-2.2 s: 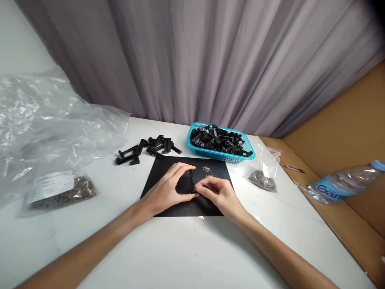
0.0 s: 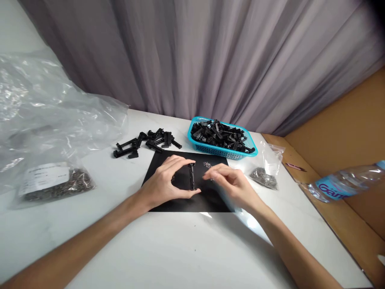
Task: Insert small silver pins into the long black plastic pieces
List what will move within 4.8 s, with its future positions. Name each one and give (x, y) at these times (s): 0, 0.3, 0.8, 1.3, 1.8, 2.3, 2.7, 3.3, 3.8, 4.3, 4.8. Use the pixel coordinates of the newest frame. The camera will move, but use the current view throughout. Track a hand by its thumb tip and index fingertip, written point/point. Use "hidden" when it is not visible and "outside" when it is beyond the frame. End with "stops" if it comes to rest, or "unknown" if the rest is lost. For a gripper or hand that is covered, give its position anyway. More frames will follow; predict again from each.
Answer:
long black plastic piece: (192, 177) (192, 175) (192, 178) (191, 177) (190, 176) (191, 178) (192, 180) (194, 182) (199, 187) stops
small flat metal tool: (212, 184) (215, 183) (203, 187) (215, 177) (226, 165) (227, 166) (231, 168) (222, 175) (213, 183) hidden hidden
left hand: (197, 188)/(197, 165) (198, 189)/(196, 163) (196, 188)/(195, 167) (197, 189)/(193, 166) (199, 189)/(193, 167) (199, 190)/(195, 169) (199, 193)/(195, 171) (200, 196)/(200, 172) (205, 201)/(203, 175) stops
right hand: (210, 174)/(204, 180) (216, 172)/(206, 177) (207, 181)/(205, 189) (226, 167)/(216, 177) (223, 172)/(211, 166) (220, 173)/(213, 167) (226, 167)/(221, 169) (217, 173)/(210, 175) (209, 176)/(203, 178) (205, 177)/(201, 178) (205, 179)/(201, 181)

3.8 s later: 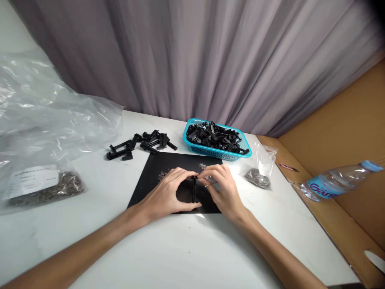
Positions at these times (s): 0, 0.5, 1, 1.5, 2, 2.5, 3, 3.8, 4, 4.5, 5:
long black plastic piece: (194, 189) (194, 190) (194, 190) (193, 192) (194, 192) (194, 192) (193, 186) (187, 175) (186, 172) (180, 166) (184, 169)
small flat metal tool: (208, 185) hidden hidden hidden hidden (203, 179) (204, 180) (199, 184) (199, 184) (207, 186) (215, 187)
left hand: (200, 203)/(199, 177) (200, 204)/(198, 179) (198, 205)/(198, 180) (197, 207)/(196, 182) (199, 209)/(198, 181) (200, 209)/(198, 182) (200, 201)/(196, 176) (197, 186)/(190, 164) (197, 184)/(190, 163) (196, 175)/(183, 159) (197, 176)/(189, 163)
right hand: (204, 178)/(198, 180) (200, 179)/(197, 180) (200, 181)/(196, 183) (199, 182)/(193, 183) (224, 163)/(214, 176) (204, 176)/(203, 182) (205, 175)/(204, 180) (202, 182)/(200, 187) (201, 184)/(199, 189) (207, 173)/(203, 177) (203, 182)/(197, 179)

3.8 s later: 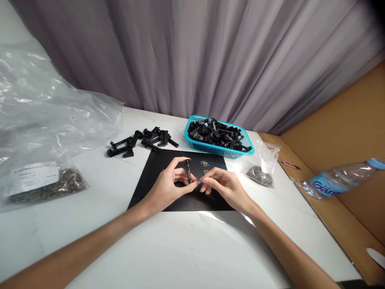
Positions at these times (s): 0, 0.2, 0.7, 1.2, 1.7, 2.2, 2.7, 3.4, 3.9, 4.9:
long black plastic piece: (188, 172) (187, 170) (182, 163) (186, 166) (199, 184) (197, 185) (198, 187) (198, 186) (199, 185) (198, 193)
small flat metal tool: (201, 181) (201, 182) (209, 183) (217, 184) (219, 175) (208, 180) (207, 188) (205, 195) hidden hidden
left hand: (199, 183)/(192, 161) (199, 181)/(191, 160) (198, 172)/(185, 156) (200, 174)/(191, 160) (202, 197)/(203, 171) (201, 195)/(203, 173) (200, 195)/(203, 172) (201, 195)/(201, 172) (205, 199)/(202, 174) (203, 207)/(202, 182)
right hand: (204, 179)/(202, 185) (204, 181)/(201, 186) (209, 170)/(205, 174) (205, 179)/(199, 176) (213, 172)/(208, 172) (206, 177)/(202, 177) (204, 178)/(200, 177) (204, 181)/(197, 177) (205, 172)/(203, 174) (201, 179)/(203, 181)

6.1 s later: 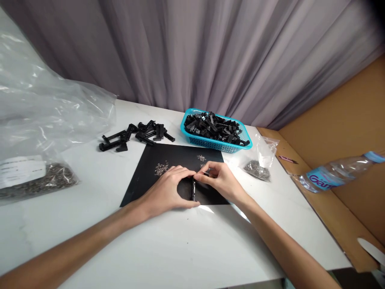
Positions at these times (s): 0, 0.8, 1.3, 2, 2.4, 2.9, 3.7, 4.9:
long black plastic piece: (194, 189) (194, 188) (193, 188) (194, 169) hidden hidden hidden hidden
long black plastic piece: (111, 144) (111, 144) (111, 144) (111, 144) (111, 144) (75, 149) (122, 148) (153, 146)
left hand: (200, 203)/(197, 179) (200, 204)/(196, 178) (199, 203)/(196, 177) (190, 179)/(186, 156) (156, 142)/(156, 142) (120, 138)/(111, 136) (124, 152)/(127, 149) (155, 136)/(150, 143)
right hand: (194, 174)/(201, 177) (204, 167)/(201, 174) (210, 162)/(205, 174) (197, 169)/(197, 170) (234, 122)/(231, 125) (208, 160)/(209, 167) (205, 165)/(208, 173) (172, 172)/(170, 160)

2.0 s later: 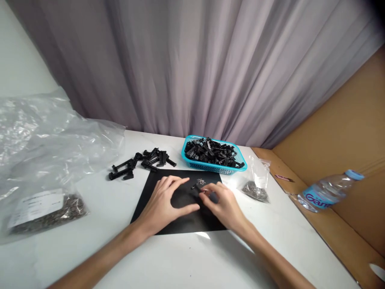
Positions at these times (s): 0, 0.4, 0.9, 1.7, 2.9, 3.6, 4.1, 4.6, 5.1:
long black plastic piece: (120, 173) (120, 173) (93, 178) (132, 175) (160, 173) (165, 172) stops
left hand: (195, 203)/(190, 181) (164, 169)/(163, 169) (133, 167)/(125, 166) (135, 179)/(137, 176) (164, 165)/(159, 170) (174, 174)/(173, 167) (175, 173)/(170, 169) stops
right hand: (201, 194)/(201, 194) (231, 148)/(229, 150) (211, 184)/(212, 191) (207, 188)/(211, 196) (177, 197)/(175, 184) (181, 195)/(174, 194) (181, 195)/(179, 195) (181, 196)/(179, 196) (185, 186)/(181, 187)

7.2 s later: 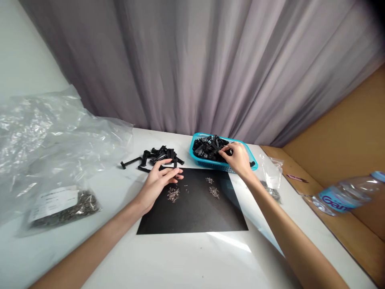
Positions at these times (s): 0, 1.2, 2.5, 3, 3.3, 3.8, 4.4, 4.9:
long black plastic piece: (168, 167) (167, 167) (196, 187) (196, 188) (196, 189) (197, 194) (197, 190) (196, 190)
left hand: (181, 167)/(173, 160) (180, 167)/(172, 160) (198, 200)/(200, 175) (197, 200)/(199, 174) (194, 200)/(199, 176) (195, 201)/(201, 181) (200, 204)/(199, 179) (200, 203)/(198, 179)
right hand: (220, 148)/(222, 152) (193, 188)/(181, 188) (200, 197)/(199, 199) (200, 198)/(198, 200) (201, 202)/(197, 205) (198, 207)/(202, 207) (224, 179)/(213, 191) (210, 198)/(210, 201)

